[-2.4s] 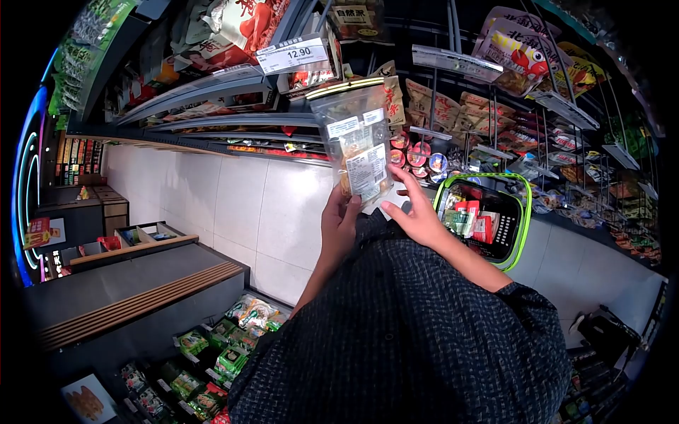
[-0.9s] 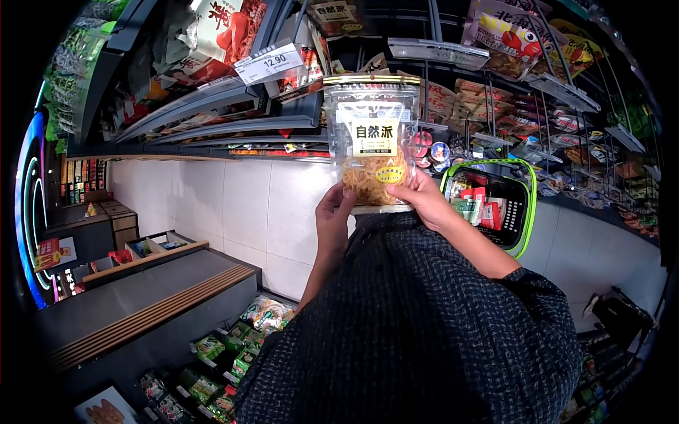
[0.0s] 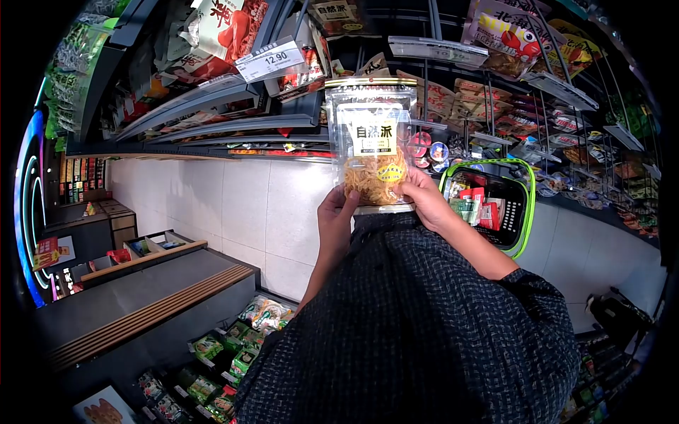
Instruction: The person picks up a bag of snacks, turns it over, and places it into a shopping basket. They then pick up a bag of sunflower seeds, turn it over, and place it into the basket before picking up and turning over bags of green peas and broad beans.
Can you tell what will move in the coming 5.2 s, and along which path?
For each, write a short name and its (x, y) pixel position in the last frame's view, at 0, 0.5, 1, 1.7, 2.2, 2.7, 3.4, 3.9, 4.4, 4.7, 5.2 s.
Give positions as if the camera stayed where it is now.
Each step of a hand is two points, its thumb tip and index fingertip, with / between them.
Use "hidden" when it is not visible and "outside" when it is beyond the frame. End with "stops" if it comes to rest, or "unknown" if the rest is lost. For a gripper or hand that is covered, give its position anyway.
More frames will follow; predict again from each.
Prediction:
clear snack pouch with gold top: (372, 145) (372, 145) (374, 148) (374, 148) (373, 148) (375, 148) (397, 146) (395, 143) (386, 90) (399, 90) (408, 93)
left hand: (355, 192)/(356, 183) (355, 193)/(356, 183) (346, 190)/(355, 185) (338, 190)/(350, 183) (355, 194)/(358, 187) (356, 194)/(359, 185) (373, 195)/(377, 183) (378, 159)/(384, 152) (360, 108)/(365, 104) (367, 106)/(370, 107) (378, 106)/(384, 98)
right hand: (395, 186)/(387, 173) (401, 191)/(391, 173) (404, 182)/(393, 174) (404, 179)/(393, 173) (404, 179)/(395, 172) (404, 182)/(398, 174) (422, 186)/(411, 174) (422, 184)/(414, 171) (457, 99)/(468, 65) (485, 89)/(486, 63) (483, 79)/(490, 42)

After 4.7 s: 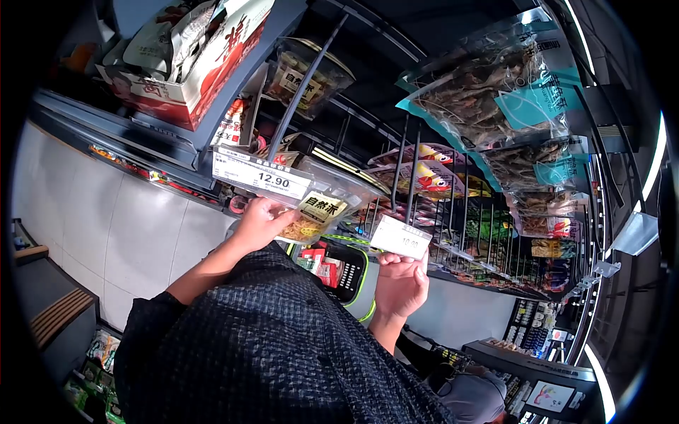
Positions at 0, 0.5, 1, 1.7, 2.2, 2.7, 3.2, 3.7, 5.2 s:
clear snack pouch with gold top: (324, 202) (342, 221) (347, 224) (367, 151) (363, 131) (373, 112) stops
left hand: (294, 213)/(292, 209) (317, 230)/(320, 220) (321, 234)/(323, 224) (352, 156)/(350, 152) (355, 133)/(353, 127) (349, 246)/(353, 253) (268, 266)/(293, 272) (202, 274)/(200, 273) (179, 287)/(180, 288)
right hand: (422, 268)/(422, 236) (426, 267)/(436, 229) (422, 266)/(434, 231) (411, 275)/(413, 238) (365, 288)/(359, 271) (366, 305)/(355, 282) (285, 287)/(272, 281) (292, 280)/(291, 278) (360, 314)/(365, 314)

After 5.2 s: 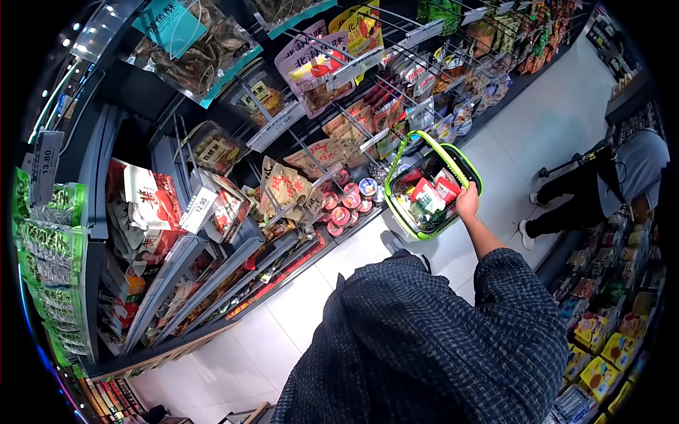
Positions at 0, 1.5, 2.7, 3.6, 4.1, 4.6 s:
black shopping basket with green handle: (429, 191) (448, 188) (495, 149) (536, 111) (556, 100) (568, 87)
left hand: (334, 317)/(337, 317) (375, 216)/(367, 210) (439, 187)/(434, 193) (502, 124)/(498, 130) (534, 104)/(530, 107) (548, 93)/(547, 97)
right hand: (464, 189)/(469, 185) (385, 242)/(390, 252) (450, 206)/(452, 215) (516, 136)/(517, 146) (549, 112)/(548, 120) (562, 97)/(562, 106)

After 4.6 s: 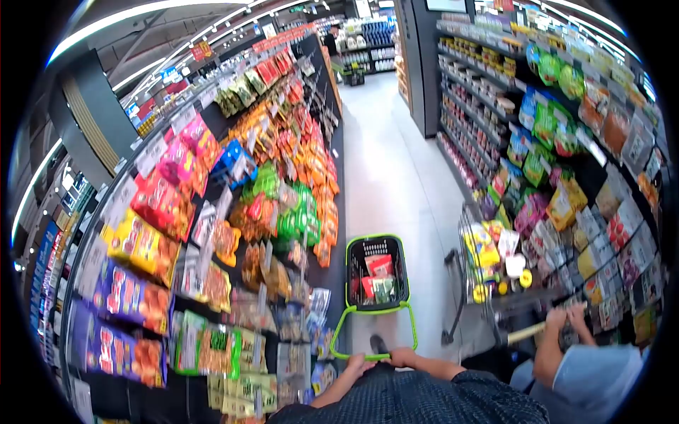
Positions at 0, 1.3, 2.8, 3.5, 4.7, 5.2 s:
black shopping basket with green handle: (377, 275) (376, 173) (373, 120) (369, 107) (360, 93) (354, 96)
left hand: (363, 351)/(367, 353) (371, 190)/(369, 195) (367, 115)/(367, 117) (365, 101)/(365, 103) (346, 80)/(346, 82) (334, 80)/(333, 81)
right hand: (380, 361)/(390, 358) (385, 179)/(392, 184) (376, 110)/(379, 112) (373, 97)/(376, 99) (354, 81)/(356, 82) (340, 79)/(342, 81)

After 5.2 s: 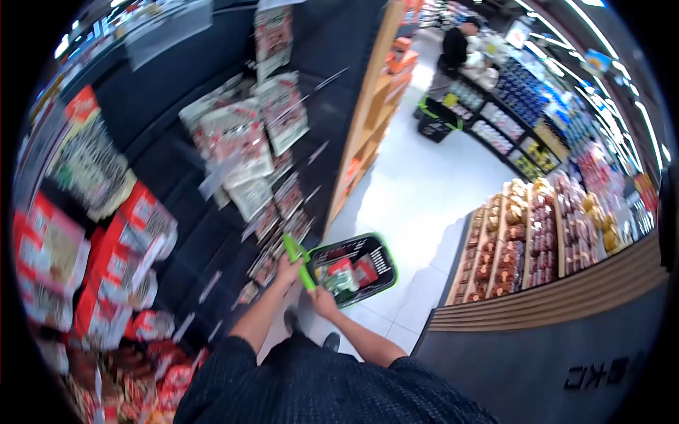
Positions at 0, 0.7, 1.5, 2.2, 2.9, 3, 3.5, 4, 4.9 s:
black shopping basket with green handle: (351, 270) (343, 266) (351, 263) (361, 257) stops
pale green and pink sunflower seed bag: hidden hidden hidden (364, 257) (372, 253) (377, 251) (375, 239) (356, 211) (339, 207)
left hand: (302, 261)/(298, 256) (277, 249)/(271, 245) (254, 276)/(237, 277) (312, 293)/(301, 283) (330, 290)/(325, 289) (339, 283)/(333, 282) (368, 263)/(361, 237) (342, 215)/(341, 214) (338, 232)/(319, 218)
right hand: (308, 291)/(314, 293) (288, 289)/(292, 292) (403, 306)/(405, 313) (368, 261)/(368, 264) (373, 260)/(373, 264) (378, 258)/(378, 262) (385, 239)/(378, 239) (387, 221)/(392, 207) (362, 226)/(361, 221)

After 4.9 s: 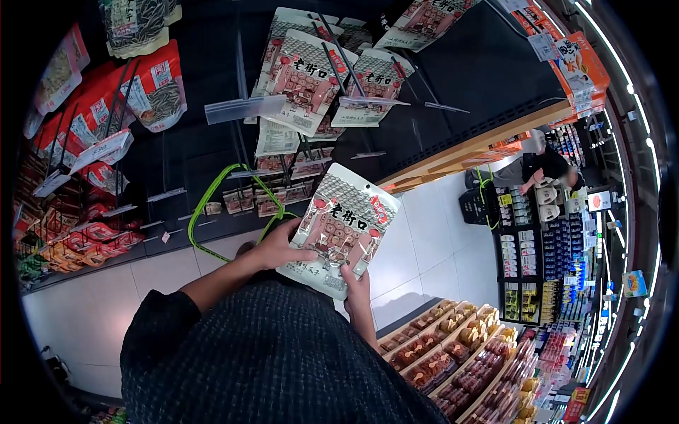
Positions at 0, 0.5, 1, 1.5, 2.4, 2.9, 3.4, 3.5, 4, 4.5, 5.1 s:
pale green and pink sunflower seed bag: (339, 230) (335, 241) (335, 251) (339, 252) (344, 249) (342, 251) (340, 248) (340, 247) (333, 238) (330, 160) (323, 151)
left hand: (316, 258)/(312, 223) (319, 252)/(320, 233) (318, 258)/(320, 239) (301, 233)/(316, 239) (314, 243)/(324, 239) (319, 249)/(322, 244) (302, 224)/(315, 232) (308, 231)/(319, 235) (319, 221)/(323, 218) (312, 145)/(316, 142) (304, 131)/(308, 128)
right hand: (344, 266)/(348, 256) (340, 272)/(345, 262) (339, 280)/(343, 270) (343, 283)/(346, 272) (347, 282)/(349, 269) (347, 281)/(345, 270) (344, 280)/(346, 270) (343, 280)/(346, 270) (337, 274)/(339, 262) (333, 276)/(329, 263) (337, 277)/(329, 268)

